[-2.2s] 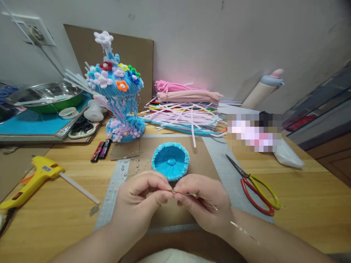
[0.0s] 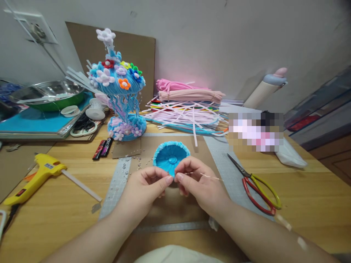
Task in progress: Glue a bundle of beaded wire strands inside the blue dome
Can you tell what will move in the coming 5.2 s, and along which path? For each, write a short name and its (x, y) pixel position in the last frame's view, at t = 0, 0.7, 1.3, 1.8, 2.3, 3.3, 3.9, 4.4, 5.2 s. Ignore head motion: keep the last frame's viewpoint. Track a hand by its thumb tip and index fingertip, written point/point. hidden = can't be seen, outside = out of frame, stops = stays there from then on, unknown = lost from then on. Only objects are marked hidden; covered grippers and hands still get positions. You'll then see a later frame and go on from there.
thin wire string light with white battery box: (195, 174) (198, 184) (197, 183) (195, 168) (195, 177) (194, 198) (194, 177) stops
left hand: (175, 177)/(170, 183) (176, 180)/(171, 185) (176, 179)/(170, 186) (172, 172)/(170, 180) (171, 172)/(167, 181) (179, 181)/(170, 191) (172, 175)/(168, 185) (173, 175)/(168, 185) (177, 180)/(170, 187)
right hand: (175, 174)/(178, 174) (173, 173)/(177, 178) (172, 176)/(174, 176) (175, 169)/(178, 174) (172, 175)/(174, 177) (174, 177)/(176, 180) (174, 176)/(175, 182) (176, 180)/(175, 185) (174, 183)/(177, 184)

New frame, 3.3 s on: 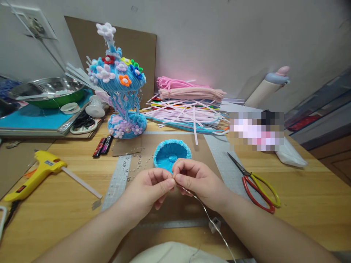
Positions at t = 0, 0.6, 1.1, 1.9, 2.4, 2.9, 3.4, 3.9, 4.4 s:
thin wire string light with white battery box: (195, 196) (194, 175) (194, 178) (195, 176) (196, 179) (187, 162) (177, 166) (178, 161) (173, 185)
left hand: (179, 179)/(171, 189) (172, 173)/(168, 183) (174, 173)/(168, 183) (177, 178)/(170, 185) (174, 173)/(169, 177) (174, 176)/(170, 177) (173, 174)/(170, 176) (169, 175)/(168, 178) (176, 177)/(172, 181)
right hand: (174, 175)/(176, 178) (174, 174)/(175, 180) (176, 178)/(175, 183) (175, 181)/(177, 181) (174, 177)/(176, 179) (174, 175)/(176, 175) (173, 170)/(175, 177) (171, 174)/(175, 180) (171, 187)/(177, 192)

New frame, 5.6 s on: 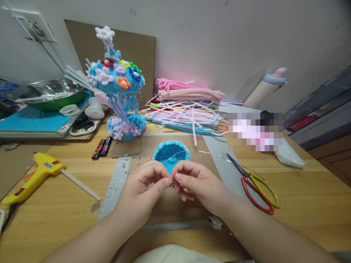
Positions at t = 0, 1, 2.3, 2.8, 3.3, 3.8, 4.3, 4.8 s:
thin wire string light with white battery box: (174, 175) (173, 178) (189, 189) (187, 183) (194, 186) (192, 169) (192, 175) (195, 190)
left hand: (171, 176)/(169, 184) (171, 180)/(170, 180) (173, 186)/(171, 188) (172, 184)/(173, 180) (177, 178)/(171, 181) (174, 176)/(172, 181) (175, 179)/(171, 187) (178, 180)/(174, 183)
right hand: (173, 175)/(173, 180) (175, 185)/(173, 187) (182, 191)/(177, 196) (180, 185)/(178, 193) (173, 185)/(174, 182) (174, 173)/(177, 173) (177, 175)/(177, 179) (180, 177)/(181, 185)

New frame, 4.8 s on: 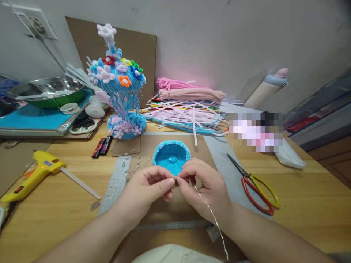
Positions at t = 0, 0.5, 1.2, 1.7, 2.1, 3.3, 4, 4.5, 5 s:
thin wire string light with white battery box: (196, 190) (196, 190) (194, 187) (194, 180) (193, 180) (197, 189) (188, 199) (179, 199) (172, 207)
left hand: (179, 180)/(174, 183) (178, 182)/(175, 185) (168, 177)/(172, 178) (171, 177)/(170, 179) (173, 175)/(172, 173) (179, 183)/(172, 188) (176, 177)/(170, 182) (176, 180)/(170, 187) (180, 195)/(175, 197)
right hand: (181, 177)/(182, 184) (179, 178)/(180, 184) (176, 175)/(178, 179) (176, 170)/(180, 174) (175, 172)/(179, 174) (178, 177)/(183, 183) (174, 171)/(178, 178) (172, 177)/(174, 175) (175, 184)/(172, 183)

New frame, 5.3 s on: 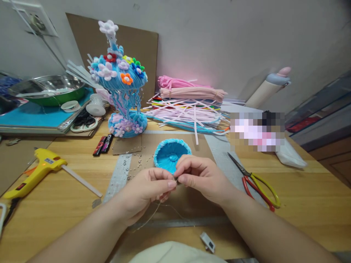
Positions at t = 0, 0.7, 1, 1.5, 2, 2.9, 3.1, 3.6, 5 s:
thin wire string light with white battery box: (161, 203) (162, 200) (159, 196) (161, 195) (162, 195) (166, 194) (160, 196) (161, 196) (163, 200)
left hand: (178, 183)/(173, 188) (174, 173)/(172, 182) (173, 169)/(169, 180) (171, 168)/(168, 177) (177, 174)/(173, 182) (176, 182)/(169, 184) (178, 179)/(167, 186) (176, 178)/(168, 184) (167, 164)/(162, 170)
right hand: (177, 178)/(176, 178) (177, 173)/(177, 175) (177, 176)/(173, 178) (174, 176)/(171, 177) (176, 170)/(174, 172) (178, 176)/(176, 182) (177, 179)/(174, 182) (175, 176)/(176, 177) (170, 185)/(178, 195)

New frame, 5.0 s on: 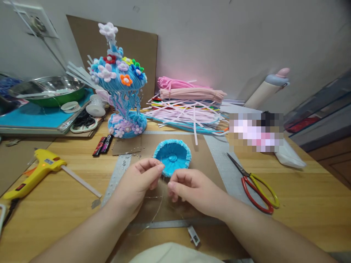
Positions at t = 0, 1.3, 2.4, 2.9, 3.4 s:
left hand: (166, 165)/(161, 171) (159, 161)/(154, 168) (159, 161)/(155, 168) (160, 163)/(156, 170) (169, 188)/(166, 188)
right hand: (169, 186)/(177, 196) (186, 214)/(190, 215) (196, 206)/(186, 203) (192, 205)/(184, 201) (192, 201)/(186, 195)

